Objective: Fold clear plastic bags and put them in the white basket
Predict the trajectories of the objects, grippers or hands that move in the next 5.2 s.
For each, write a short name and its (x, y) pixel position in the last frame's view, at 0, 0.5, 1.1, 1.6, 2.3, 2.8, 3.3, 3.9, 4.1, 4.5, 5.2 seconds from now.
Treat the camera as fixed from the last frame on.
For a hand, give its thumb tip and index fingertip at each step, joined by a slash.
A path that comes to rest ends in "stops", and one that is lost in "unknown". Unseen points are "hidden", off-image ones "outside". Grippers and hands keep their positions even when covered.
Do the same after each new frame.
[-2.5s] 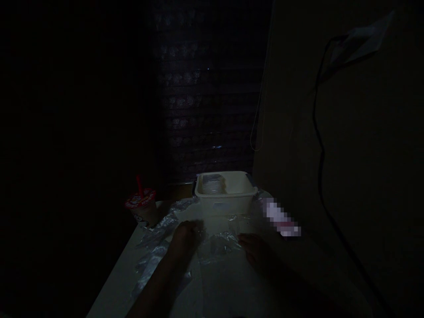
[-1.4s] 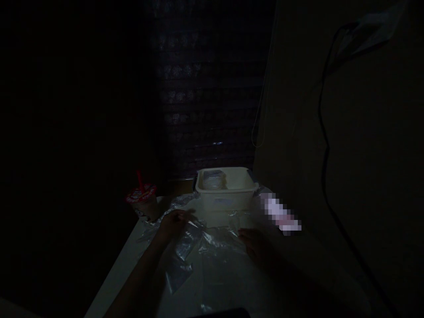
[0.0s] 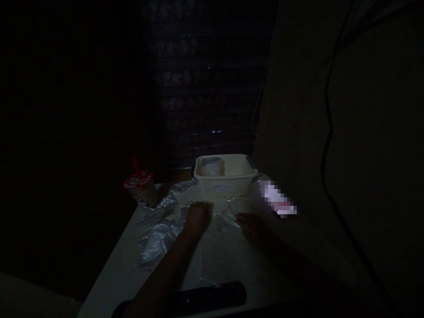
left hand: (209, 209)/(211, 211) (212, 224)/(213, 222) (210, 204)/(211, 201) (207, 194)/(208, 193) (194, 185)/(193, 184) (224, 263)/(221, 239) (225, 265)/(216, 239) (232, 289)/(231, 255) (233, 290)/(231, 255) (233, 293)/(231, 256) (236, 301)/(234, 261)
right hand: (245, 229)/(234, 223) (245, 228)/(234, 222) (245, 229)/(234, 223) (244, 229)/(234, 223) (245, 229)/(234, 222) (248, 223)/(238, 216) (231, 228)/(225, 226) (224, 219)/(216, 211) (229, 222)/(219, 220) (220, 231)/(212, 225) (214, 214)/(209, 210)

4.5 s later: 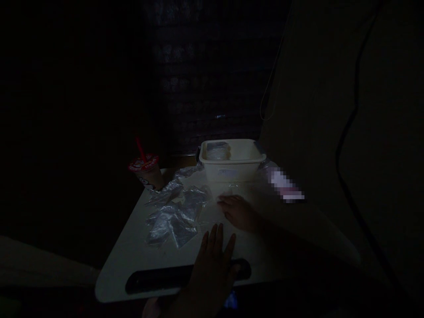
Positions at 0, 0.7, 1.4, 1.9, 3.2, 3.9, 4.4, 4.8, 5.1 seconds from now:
clear plastic bag: (229, 227) (229, 227) (229, 225) (229, 225) (226, 225) (230, 219) stops
left hand: (238, 269)/(237, 237) (241, 275)/(240, 241) (264, 276)/(268, 253) (259, 259)/(264, 244) (257, 272)/(266, 280) (222, 206)/(229, 205) (219, 203)/(227, 200) (220, 202)/(227, 199) (227, 207)/(232, 203)
right hand: (225, 213)/(217, 208) (219, 198)/(214, 194) (261, 200)/(262, 202) (258, 201)/(259, 203) (230, 200)/(227, 201) (234, 198)/(231, 200) (239, 200)/(235, 200) (237, 203)/(234, 201) (237, 203)/(234, 200)

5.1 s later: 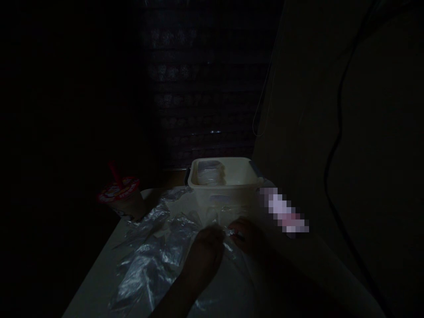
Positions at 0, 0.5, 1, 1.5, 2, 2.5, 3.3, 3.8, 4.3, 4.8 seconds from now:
clear plastic bag: (223, 258) (223, 259) (222, 263) (222, 264) (222, 264) (222, 265) (222, 267) (222, 266) (224, 269) (221, 265)
left hand: (220, 245)/(227, 237) (231, 268)/(232, 239) (229, 264)/(232, 239) (231, 263)/(233, 239) (232, 264)/(232, 238) (237, 270)/(241, 244) (237, 273)/(237, 242) (236, 272)/(238, 243) (234, 264)/(238, 240) (190, 279)/(197, 258)
right hand: (233, 236)/(229, 232) (236, 236)/(231, 224) (239, 269)/(233, 231) (253, 288)/(243, 259) (255, 307)/(248, 258) (242, 291)/(237, 254) (246, 309)/(237, 270) (256, 312)/(247, 285) (273, 300)/(260, 282) (246, 296)/(233, 266)

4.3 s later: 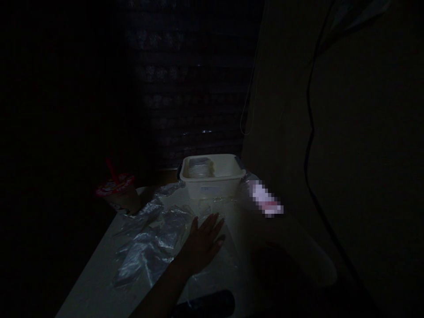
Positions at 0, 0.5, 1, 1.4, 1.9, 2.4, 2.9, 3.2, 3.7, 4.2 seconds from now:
left hand: (221, 243)/(225, 224) (184, 254)/(190, 239) (194, 251)/(196, 243) (203, 255)/(202, 239) (211, 266)/(210, 243) (213, 270)/(212, 244) (211, 265)/(209, 236) (211, 266)/(210, 238) (204, 307)/(205, 269) outside/(203, 315)
right hand: (254, 270)/(244, 257) (232, 268)/(221, 245) (239, 264)/(228, 247) (213, 222)/(207, 219) (212, 229)/(196, 222) (207, 215)/(198, 217) (219, 257)/(208, 236) (220, 262)/(212, 239) (249, 280)/(236, 261) (252, 287)/(238, 279)

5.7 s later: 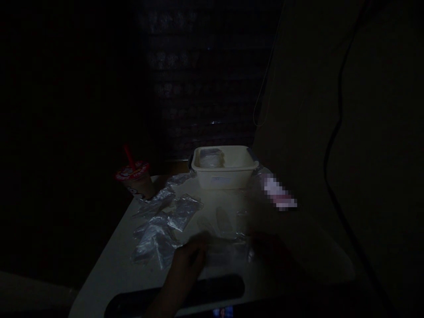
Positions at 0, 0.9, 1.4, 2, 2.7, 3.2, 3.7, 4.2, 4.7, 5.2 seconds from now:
left hand: (204, 248)/(211, 255) (203, 237)/(205, 230) (225, 247)/(224, 227) (225, 254)/(224, 227) (193, 259)/(199, 246) (204, 265)/(207, 260) (199, 262)/(202, 253) (224, 247)/(223, 228) (228, 252)/(214, 227) unknown
right hand: (250, 239)/(246, 232) (249, 229)/(245, 219) (251, 234)/(246, 226) (213, 250)/(212, 224) (234, 237)/(234, 218) (234, 237)/(234, 218) (234, 237)/(234, 218) (234, 237)/(234, 218) (239, 234)/(235, 217) (237, 244)/(235, 221)

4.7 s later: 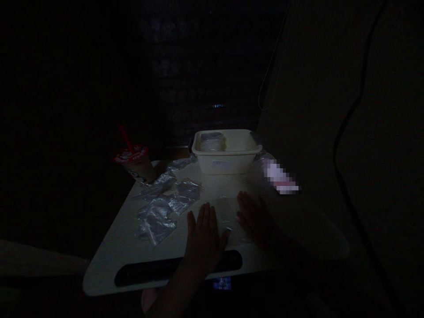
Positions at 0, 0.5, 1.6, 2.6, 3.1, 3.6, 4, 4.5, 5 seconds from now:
clear plastic bag: (226, 220) (226, 222) (229, 221) (239, 205) (222, 196) (220, 199) (221, 195) (221, 197) (224, 196)
right hand: (238, 215)/(235, 200) (236, 224)/(235, 204) (244, 215)/(241, 197) (261, 188)/(246, 186) (242, 177)/(227, 184) (232, 191)/(230, 190) (235, 186)/(233, 188) (239, 186)/(238, 189) (242, 182)/(238, 183)

